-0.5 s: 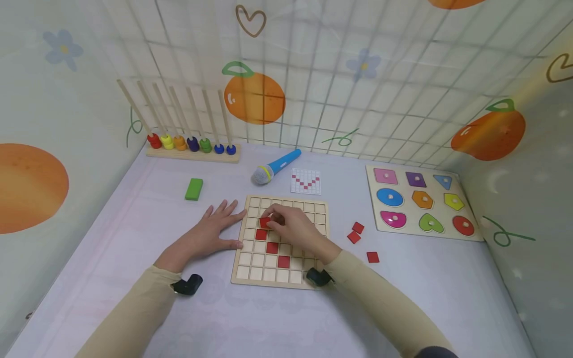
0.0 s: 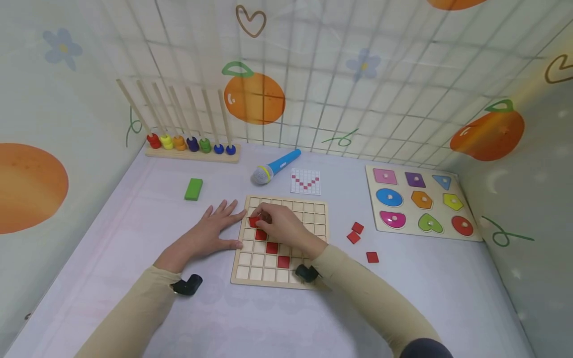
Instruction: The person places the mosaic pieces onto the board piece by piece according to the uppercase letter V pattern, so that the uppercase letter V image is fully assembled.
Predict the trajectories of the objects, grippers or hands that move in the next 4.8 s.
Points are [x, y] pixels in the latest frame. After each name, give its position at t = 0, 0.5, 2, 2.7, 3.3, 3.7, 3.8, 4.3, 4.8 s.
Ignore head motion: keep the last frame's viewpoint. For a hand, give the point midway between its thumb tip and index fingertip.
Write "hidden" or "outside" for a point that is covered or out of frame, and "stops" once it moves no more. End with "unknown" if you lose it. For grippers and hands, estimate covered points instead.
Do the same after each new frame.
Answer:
right hand: [253, 220] [249, 222] [255, 219] [278, 229] [298, 235] [305, 237] [306, 237] [317, 235] [333, 235]

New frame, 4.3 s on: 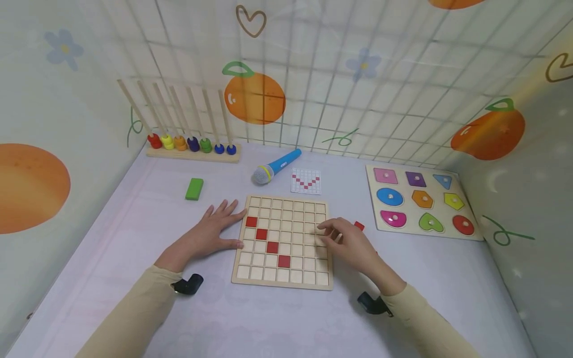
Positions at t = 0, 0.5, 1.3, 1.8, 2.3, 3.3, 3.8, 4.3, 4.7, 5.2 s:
red square mosaic tile: hidden hidden [353, 236] [351, 236] [351, 238] [343, 236] [332, 240] [319, 245] [306, 248] [300, 250]
right hand: [318, 234] [333, 234] [352, 236] [351, 237] [348, 238] [342, 235] [331, 238] [317, 243] [305, 246] [299, 250]

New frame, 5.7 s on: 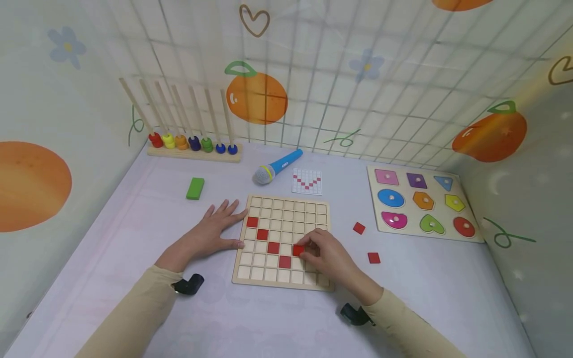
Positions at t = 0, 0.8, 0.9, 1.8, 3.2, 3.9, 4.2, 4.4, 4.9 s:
right hand: [296, 252] [295, 252] [295, 252] [300, 247] [362, 250] [370, 256] stops

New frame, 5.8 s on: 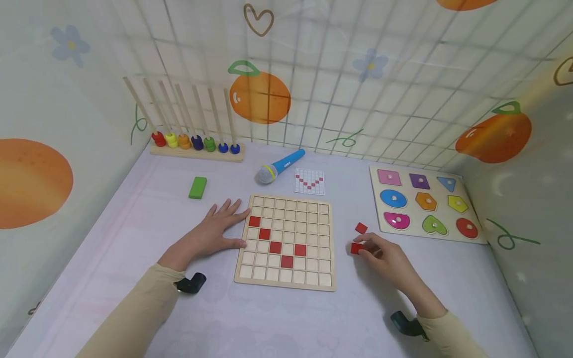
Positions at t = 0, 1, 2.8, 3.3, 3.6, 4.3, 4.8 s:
red square mosaic tile: [356, 248] [330, 241] [313, 240] stops
right hand: [356, 248] [330, 240] [310, 239] [310, 241] [309, 240] [314, 239] [324, 239]

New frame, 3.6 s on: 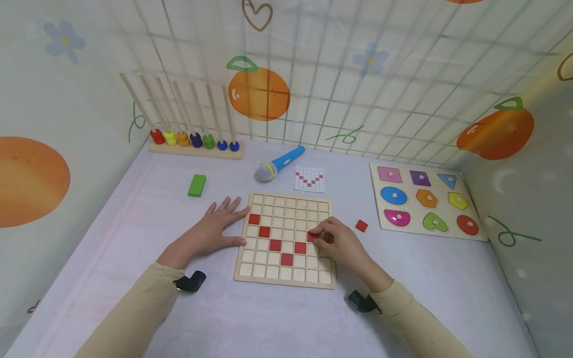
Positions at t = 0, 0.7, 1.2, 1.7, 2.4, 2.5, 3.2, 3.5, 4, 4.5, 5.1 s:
right hand: [309, 238] [314, 236] [324, 236] [342, 233] [361, 225] [361, 225] [360, 226] [360, 227] [359, 226] [359, 226] [352, 226]

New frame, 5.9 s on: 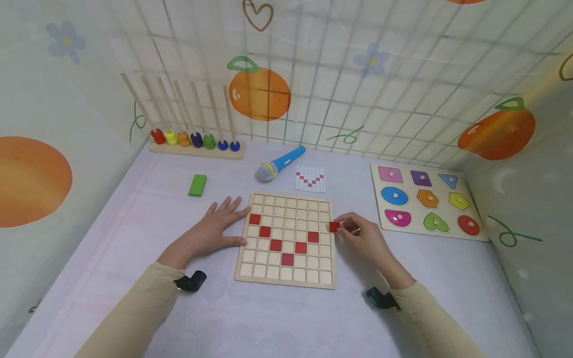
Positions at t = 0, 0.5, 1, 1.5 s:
right hand: [334, 226] [327, 226] [324, 227] [321, 227]

